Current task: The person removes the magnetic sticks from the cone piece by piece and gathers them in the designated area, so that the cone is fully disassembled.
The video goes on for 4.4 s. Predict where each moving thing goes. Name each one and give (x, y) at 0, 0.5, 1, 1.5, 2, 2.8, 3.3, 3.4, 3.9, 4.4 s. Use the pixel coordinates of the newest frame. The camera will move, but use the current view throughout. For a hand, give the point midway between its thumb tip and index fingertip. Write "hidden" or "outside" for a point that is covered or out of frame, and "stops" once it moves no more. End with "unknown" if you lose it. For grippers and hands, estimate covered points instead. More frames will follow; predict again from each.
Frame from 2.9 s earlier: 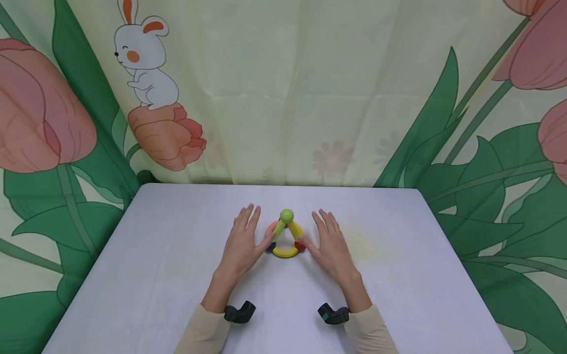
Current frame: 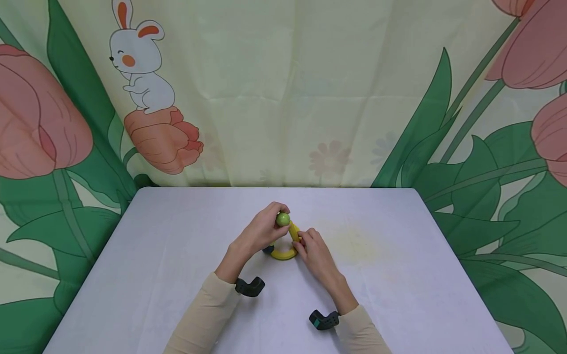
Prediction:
green magnetic ball: (283, 219) (278, 218) (278, 215) (268, 213) (256, 215) (243, 223) (240, 227) stops
left hand: (290, 221) (287, 220) (286, 217) (279, 214) (267, 216) (249, 223) (245, 227) stops

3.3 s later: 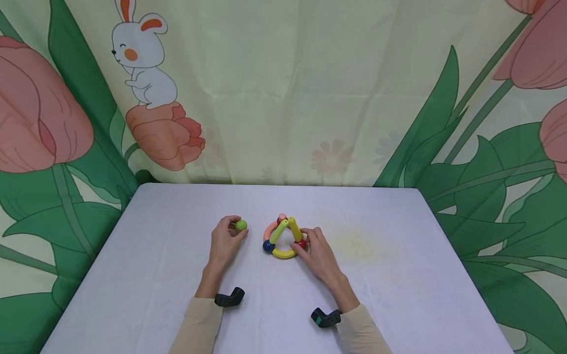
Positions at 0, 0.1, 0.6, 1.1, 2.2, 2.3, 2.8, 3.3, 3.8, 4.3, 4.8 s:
straight light green magnetic stick: (279, 231) (279, 231) (279, 231) (279, 231) (279, 231) (279, 231) (279, 231) (280, 230) (281, 230) (277, 232) (266, 237)
left hand: (246, 225) (246, 226) (247, 227) (245, 227) (246, 222) (247, 222) (270, 218) (287, 225) (287, 221) (283, 224) (273, 235)
right hand: (299, 239) (299, 239) (299, 240) (299, 240) (299, 239) (299, 237) (298, 229) (294, 222) (291, 222) (293, 223) (304, 228)

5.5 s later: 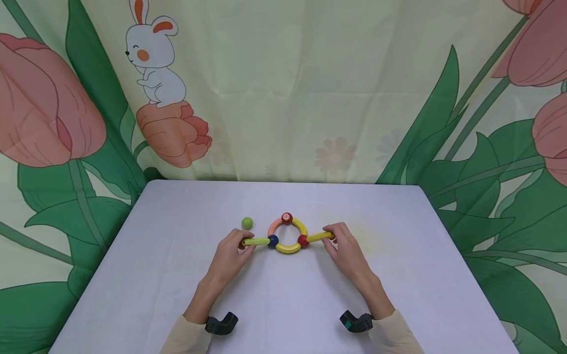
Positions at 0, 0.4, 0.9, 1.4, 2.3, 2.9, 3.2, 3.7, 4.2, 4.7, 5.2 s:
straight yellow magnetic stick: (320, 236) (323, 245) (321, 251) (323, 251) (323, 251) (323, 251) (323, 251) (323, 251) (323, 251) (315, 244) (311, 243)
straight light green magnetic stick: (256, 241) (253, 248) (253, 252) (255, 252) (255, 252) (255, 252) (255, 252) (255, 252) (255, 252) (255, 252) (264, 248)
straight pink magnetic stick: (287, 216) (287, 216) (287, 216) (287, 216) (285, 219) (288, 229) (287, 233) stops
left hand: (257, 243) (251, 253) (250, 258) (252, 258) (252, 257) (254, 259) (254, 259) (254, 259) (265, 252) (273, 245) (280, 240)
right hand: (326, 236) (333, 249) (331, 257) (327, 246) (286, 222) (289, 241) (289, 248) (292, 251) (303, 245) (311, 245) (310, 247)

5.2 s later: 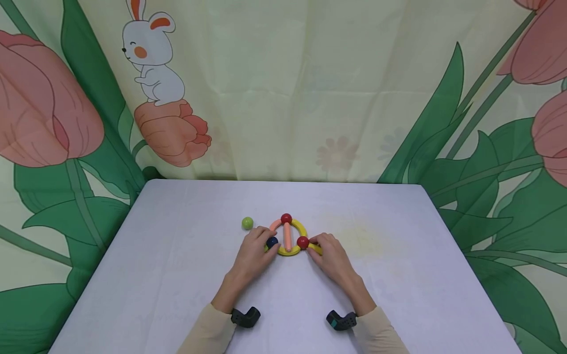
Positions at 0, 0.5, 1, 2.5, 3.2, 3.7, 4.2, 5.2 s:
straight yellow magnetic stick: (316, 249) (318, 248) (319, 247) (325, 249) (324, 219) (322, 204) (323, 198) (326, 197)
straight light green magnetic stick: (265, 249) (250, 258) stops
straight pink magnetic stick: (287, 236) (288, 224) (286, 229) stops
left hand: (281, 241) (305, 243) stops
right hand: (311, 247) (310, 248) (311, 248) (324, 250) (325, 220) (326, 204) (327, 197) (330, 193)

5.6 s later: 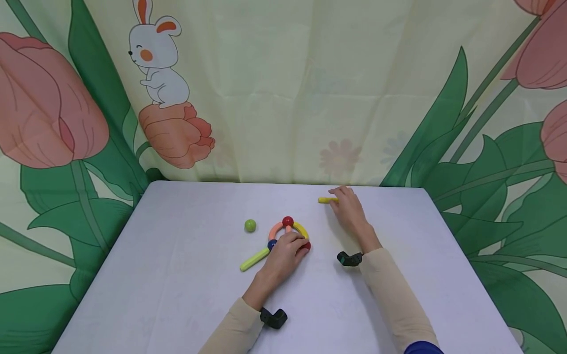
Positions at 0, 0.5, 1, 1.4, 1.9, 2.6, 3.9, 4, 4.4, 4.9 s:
straight light green magnetic stick: (254, 259) (254, 259) (254, 259) hidden hidden hidden (302, 282) stops
straight pink magnetic stick: (288, 229) (288, 229) (288, 229) (288, 229) (290, 241) stops
left hand: (312, 248) (308, 242) (291, 231) (285, 231) stops
right hand: (333, 197) (323, 206) (312, 219) (301, 224) (290, 230) (289, 233) (286, 237) (286, 237) stops

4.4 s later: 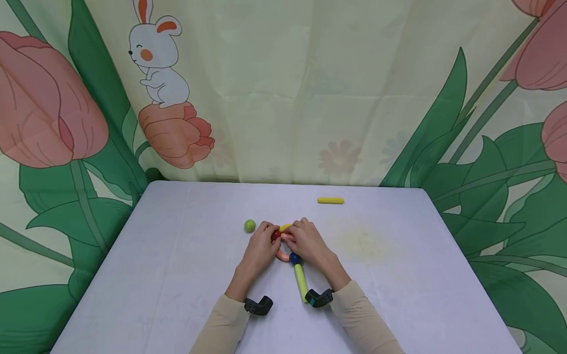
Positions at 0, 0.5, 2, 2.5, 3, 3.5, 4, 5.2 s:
straight pink magnetic stick: (288, 237) (290, 237) (319, 219) (321, 219) (323, 212) stops
right hand: (286, 238) (290, 238) (318, 220) (321, 220) (324, 213) (325, 209) (327, 207) (323, 214)

